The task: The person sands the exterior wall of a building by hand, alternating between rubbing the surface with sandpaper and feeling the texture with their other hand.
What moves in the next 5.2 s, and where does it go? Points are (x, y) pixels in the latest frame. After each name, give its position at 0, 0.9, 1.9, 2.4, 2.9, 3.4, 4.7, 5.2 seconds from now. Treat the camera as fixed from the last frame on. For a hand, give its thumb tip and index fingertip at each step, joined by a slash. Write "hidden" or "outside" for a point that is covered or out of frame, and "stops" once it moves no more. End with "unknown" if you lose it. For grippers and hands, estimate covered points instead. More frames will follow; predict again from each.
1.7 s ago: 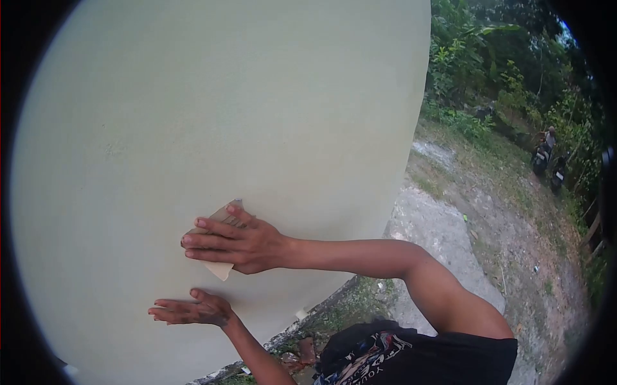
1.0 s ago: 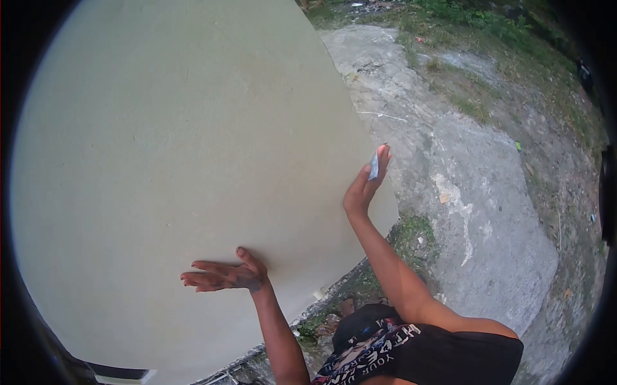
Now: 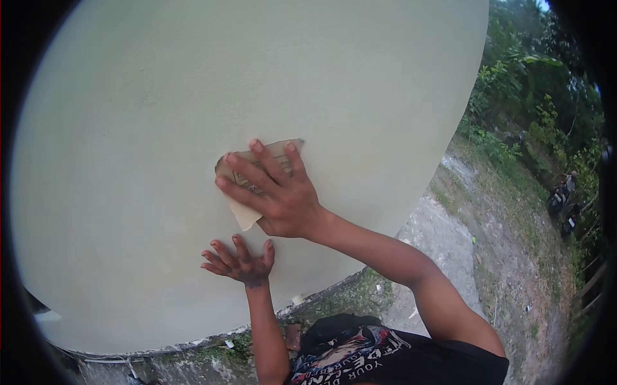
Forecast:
folded tan sandpaper sheet: (256, 178) (409, 209) (155, 220) (351, 239) (171, 246) (94, 307) (57, 274) hidden
left hand: (267, 240)/(234, 233) (317, 216)/(296, 202) (159, 287)/(127, 283) (160, 256)/(114, 256) (97, 294)/(72, 285) (87, 315)/(77, 316) (61, 303)/(45, 296) (77, 321)/(65, 318)
right hand: (253, 198)/(219, 179) (409, 205)/(412, 203) (164, 231)/(127, 223) (346, 236)/(360, 230) (162, 249)/(181, 229) (102, 309)/(85, 307) (65, 279)/(51, 266) unknown

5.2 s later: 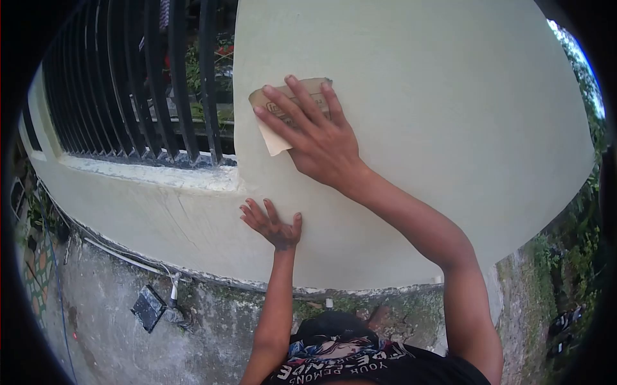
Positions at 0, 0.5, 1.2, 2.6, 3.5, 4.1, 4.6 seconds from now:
folded tan sandpaper sheet: (287, 112) (384, 151) (522, 200) (524, 173) (535, 203) (448, 221) (555, 200)
left hand: (298, 213)/(265, 198) (329, 174)/(284, 155) (471, 189)/(476, 167) (459, 201)/(445, 185) (452, 218)/(455, 199) (431, 218)/(415, 207) (514, 211)/(519, 196)
right hand: (285, 146)/(253, 120) (382, 174)/(377, 155) (516, 200)/(526, 192) (511, 181)/(524, 167) (534, 200)/(541, 199) (449, 227)/(440, 223) (551, 198)/(558, 192)

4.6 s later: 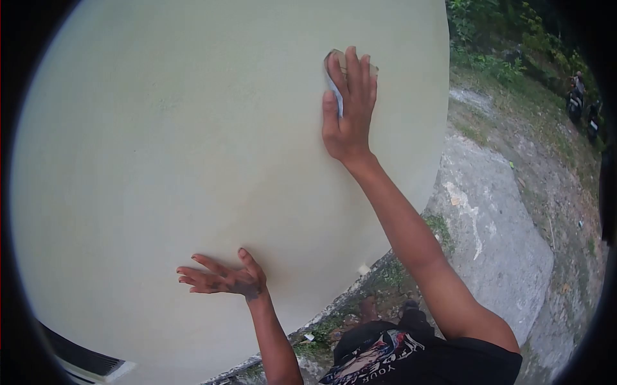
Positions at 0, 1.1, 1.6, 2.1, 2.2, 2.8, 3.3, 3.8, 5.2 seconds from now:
folded tan sandpaper sheet: (345, 79) (243, 228) (414, 24) (444, 123) (444, 113) (295, 75) (375, 24) (451, 101) (336, 5)
left hand: (238, 249)/(192, 256) (280, 252)/(244, 263) (334, 122)/(286, 123) (394, 103)/(376, 75) (388, 122)/(375, 92) (288, 234)/(250, 239) (282, 213)/(240, 239) (374, 124)/(343, 118) (265, 204)/(213, 225)
right hand: (325, 93)/(327, 56) (255, 233)/(219, 255) (398, 37)/(401, 8) (443, 117)/(446, 114) (442, 108)/(446, 106) (283, 108)/(264, 65) (366, 45)/(352, 16) (449, 99)/(453, 94) (325, 29)/outside

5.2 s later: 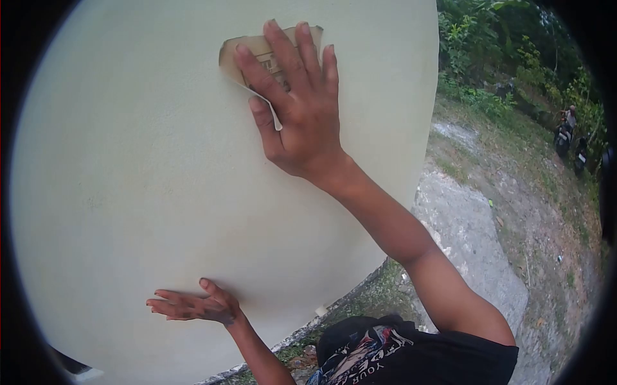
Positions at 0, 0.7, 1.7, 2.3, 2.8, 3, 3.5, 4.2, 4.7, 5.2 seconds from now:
folded tan sandpaper sheet: (270, 67) (415, 185) (110, 269) (418, 164) (372, 202) (309, 207) (95, 311) (346, 258) (274, 270) (100, 348)
left hand: (201, 278)/(157, 291) (294, 225)/(256, 214) (163, 330)/(142, 338) (259, 253)/(213, 262) (238, 254)/(199, 236) (176, 316)/(141, 316) (156, 346)/(140, 351) (211, 314)/(179, 310) (135, 337)/(110, 329) (137, 363)/(124, 365)
right hand: (256, 100)/(233, 54) (414, 180)/(419, 178) (127, 279)/(94, 282) (415, 162)/(426, 154) (363, 205)/(380, 188) (295, 218)/(320, 186) (108, 319)/(89, 322) (340, 259)/(354, 249) (263, 279)/(286, 254) (111, 352)/(95, 352)

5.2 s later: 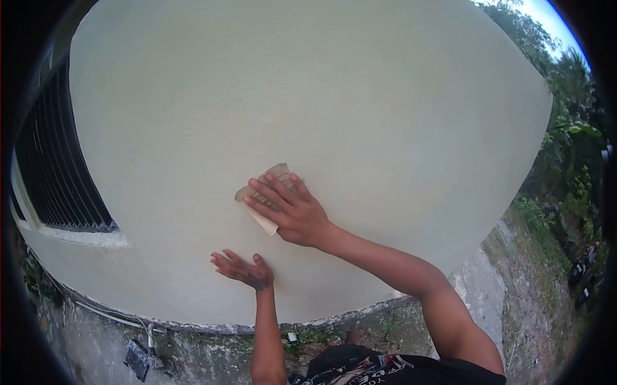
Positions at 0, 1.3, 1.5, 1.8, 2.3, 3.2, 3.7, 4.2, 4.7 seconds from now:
folded tan sandpaper sheet: (265, 196) (429, 200) (367, 134) (208, 209) (433, 161) (289, 155) (127, 208) (350, 222) (338, 195)
left hand: (258, 253)/(224, 248) (271, 216)/(246, 187) (244, 246)/(217, 230) (216, 240)/(186, 224) (298, 190)/(261, 163) (169, 233)/(142, 216) (183, 252)/(157, 237) (243, 208)/(206, 184) (199, 210)/(170, 180)
right hand: (276, 212)/(248, 196) (420, 203)/(436, 193) (347, 152)/(356, 117) (219, 223)/(190, 212) (412, 166)/(430, 146) (274, 170)/(287, 139) (137, 224)/(118, 217) (332, 225)/(352, 209) (324, 203)/(348, 185)

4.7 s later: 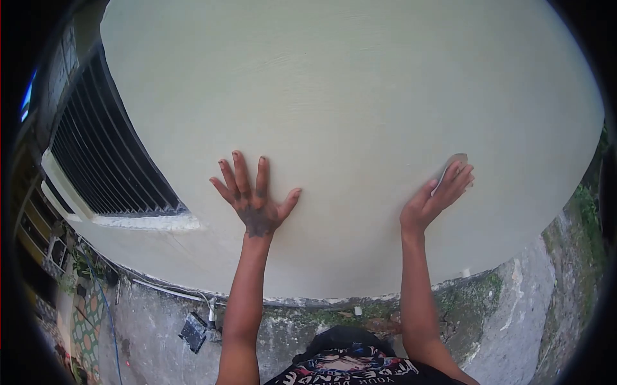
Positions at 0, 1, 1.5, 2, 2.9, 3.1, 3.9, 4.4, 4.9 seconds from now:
folded tan sandpaper sheet: (451, 171) (241, 186) (483, 174) (459, 129) (315, 152) (499, 163) (330, 190) (225, 214) (464, 188)
left hand: (297, 187)/(262, 155) (247, 199)/(211, 190) (421, 195)/(430, 172) (245, 202)/(208, 186) (255, 217)/(227, 201) (359, 187)/(323, 166) (259, 214)/(224, 205) (243, 246)/(223, 240) (369, 190)/(322, 176)
right hand: (436, 179)/(460, 161) (258, 209)/(231, 194) (467, 183)/(477, 164) (442, 141)/(457, 112) (325, 178)/(293, 163) (479, 172)/(495, 151) (341, 210)/(309, 198) (241, 233)/(216, 222) (443, 204)/(456, 184)

